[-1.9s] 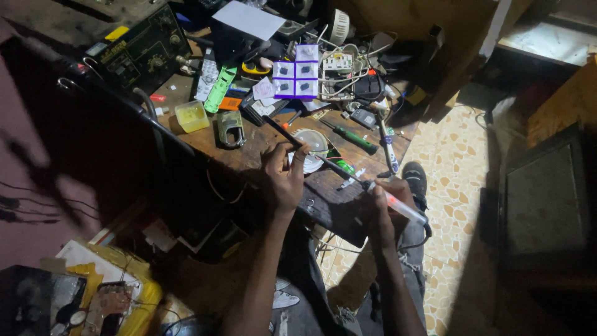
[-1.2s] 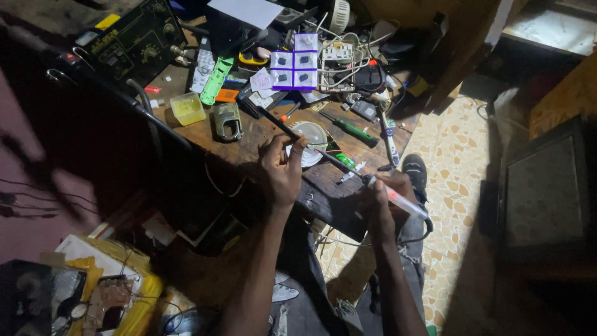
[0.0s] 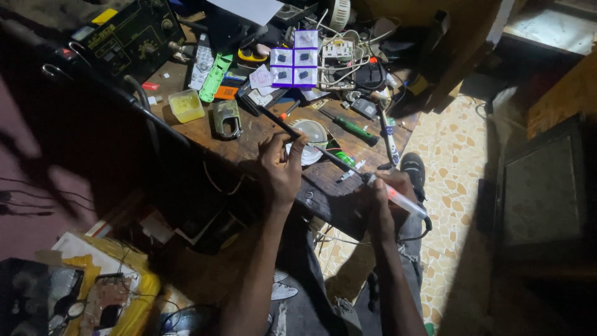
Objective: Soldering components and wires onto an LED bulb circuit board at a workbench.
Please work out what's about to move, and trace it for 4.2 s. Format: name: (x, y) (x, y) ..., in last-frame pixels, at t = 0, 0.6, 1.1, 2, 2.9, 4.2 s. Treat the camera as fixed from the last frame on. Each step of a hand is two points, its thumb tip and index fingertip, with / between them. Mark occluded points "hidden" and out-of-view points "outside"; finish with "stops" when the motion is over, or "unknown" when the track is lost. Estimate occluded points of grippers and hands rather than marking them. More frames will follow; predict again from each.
right hand: (379, 180)/(377, 177) (381, 174)/(367, 186) (383, 184)/(380, 179) (381, 182)/(379, 180) (374, 184)/(369, 179) (377, 177)/(373, 178)

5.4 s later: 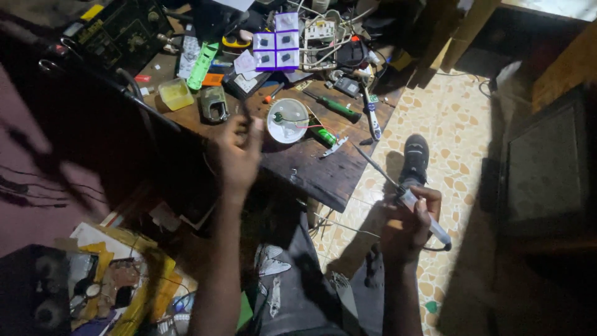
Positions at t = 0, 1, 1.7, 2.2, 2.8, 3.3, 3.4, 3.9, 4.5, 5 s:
soldering iron with clear handle: (404, 194) (316, 214) (318, 221) (319, 223) (315, 230) (312, 225) (312, 229) stops
left hand: (260, 123)/(254, 123) (325, 237)/(331, 237) (315, 248)/(307, 233) (312, 247)/(308, 230) (310, 255)/(298, 238) (311, 254)/(301, 235) (309, 252)/(303, 237) (313, 251)/(308, 247) (313, 251)/(306, 238) (313, 253)/(303, 239)
right hand: (422, 199)/(415, 190) (341, 242)/(329, 222) (352, 149)/(338, 139) (355, 164)/(357, 173) (360, 178)/(358, 174) (362, 174)/(367, 171) (359, 183)/(357, 175) (349, 185)/(355, 179) (347, 182)/(348, 182) (353, 187)/(352, 185)

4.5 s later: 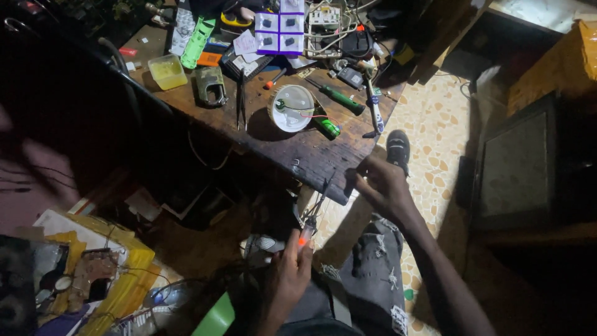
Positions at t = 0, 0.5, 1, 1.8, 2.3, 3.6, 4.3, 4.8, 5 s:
soldering iron with clear handle: (310, 225) (310, 224) (307, 222) (306, 221) (308, 227) (304, 218) (363, 189) (391, 182) (374, 192)
left hand: (308, 243)/(300, 230) (308, 246)/(296, 231) (307, 247)/(302, 237) (302, 245)/(300, 239) (305, 249)/(291, 235) (301, 234)/(312, 231) (380, 215)/(379, 213) (296, 173)/(298, 163) (242, 100)/(222, 97)
right hand: (351, 175)/(351, 176) (353, 180)/(353, 178) (349, 178)/(360, 169) (359, 176)/(363, 176) (357, 177)/(353, 175) (356, 117)/(354, 117) (364, 260)/(347, 262) (426, 219)/(407, 191) (406, 218)/(388, 199)

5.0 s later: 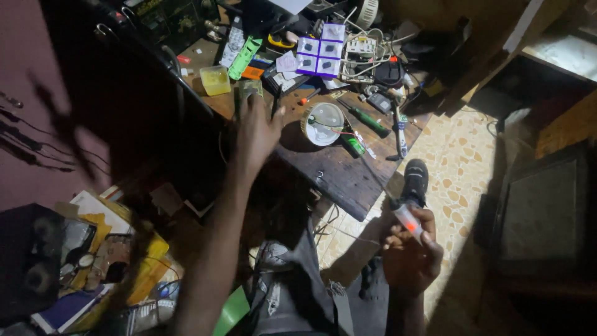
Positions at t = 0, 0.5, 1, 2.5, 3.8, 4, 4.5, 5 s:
soldering iron with clear handle: (398, 207) (390, 201) (391, 200) (374, 147) (368, 162) (370, 160) (375, 155) (377, 170)
black tweezers: (276, 105) (276, 109) (265, 110) (276, 130) (317, 149) (318, 152) (312, 143) (305, 109)
left hand: (283, 110)/(265, 105) (278, 107)/(272, 107) (274, 114)/(267, 121) (302, 135)/(291, 127) (332, 164)/(326, 157) (330, 166)/(325, 159) (334, 157)/(326, 152) (318, 117)/(315, 114)
right hand: (428, 235)/(411, 215) (416, 226)/(405, 208) (416, 225)/(406, 207) (355, 180)/(369, 171) (357, 191)/(365, 195) (354, 191)/(364, 194) (355, 178)/(365, 179) (374, 179)/(386, 173)

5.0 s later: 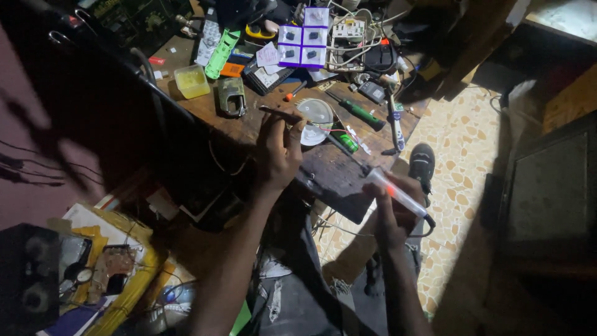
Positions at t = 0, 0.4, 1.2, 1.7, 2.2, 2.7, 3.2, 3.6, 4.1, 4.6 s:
left hand: (302, 121)/(299, 117) (302, 118)/(298, 113) (308, 122)/(309, 118) (311, 119)/(311, 114) (310, 121)/(312, 120) stops
right hand: (369, 184)/(382, 175) (385, 169)/(388, 164) (374, 175)/(382, 171) (377, 175)/(384, 171) (382, 177)/(387, 173) (381, 176)/(386, 172) (393, 168)/(386, 173) (379, 173)/(383, 172) (380, 173)/(384, 172) (382, 174)/(387, 175)

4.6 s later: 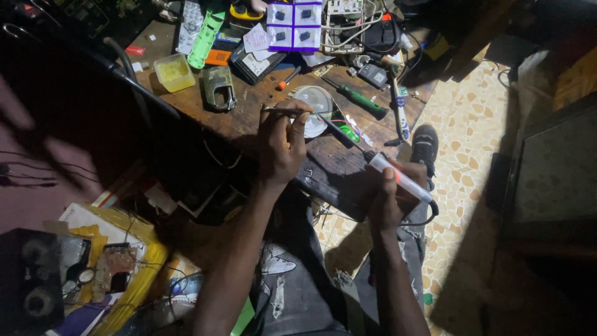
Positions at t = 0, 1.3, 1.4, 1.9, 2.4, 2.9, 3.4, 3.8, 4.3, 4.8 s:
soldering iron with clear handle: (375, 160) (374, 159) (374, 159) (376, 160) (377, 161) (392, 147) (391, 162) (388, 164) (393, 168) (385, 168)
black tweezers: (286, 111) (287, 111) (288, 110) (287, 110) (284, 109) (291, 136) (313, 142) (318, 144) (324, 149) (323, 149)
left hand: (305, 113)/(308, 113) (305, 112)/(310, 111) (306, 112)/(310, 109) (305, 111)/(309, 110) (302, 111)/(303, 111) (320, 158)/(319, 155) (332, 166)/(335, 165) (335, 163)/(338, 161) (341, 166)/(344, 163) (340, 171)/(346, 165)
right hand: (385, 170)/(390, 169) (389, 169)/(382, 169) (386, 171)/(388, 167) (381, 168)/(388, 166) (386, 170)/(392, 166) (354, 180)/(374, 170) (349, 192)/(376, 194) (358, 202)/(381, 194) (389, 224)/(395, 199) (377, 213)/(390, 197)

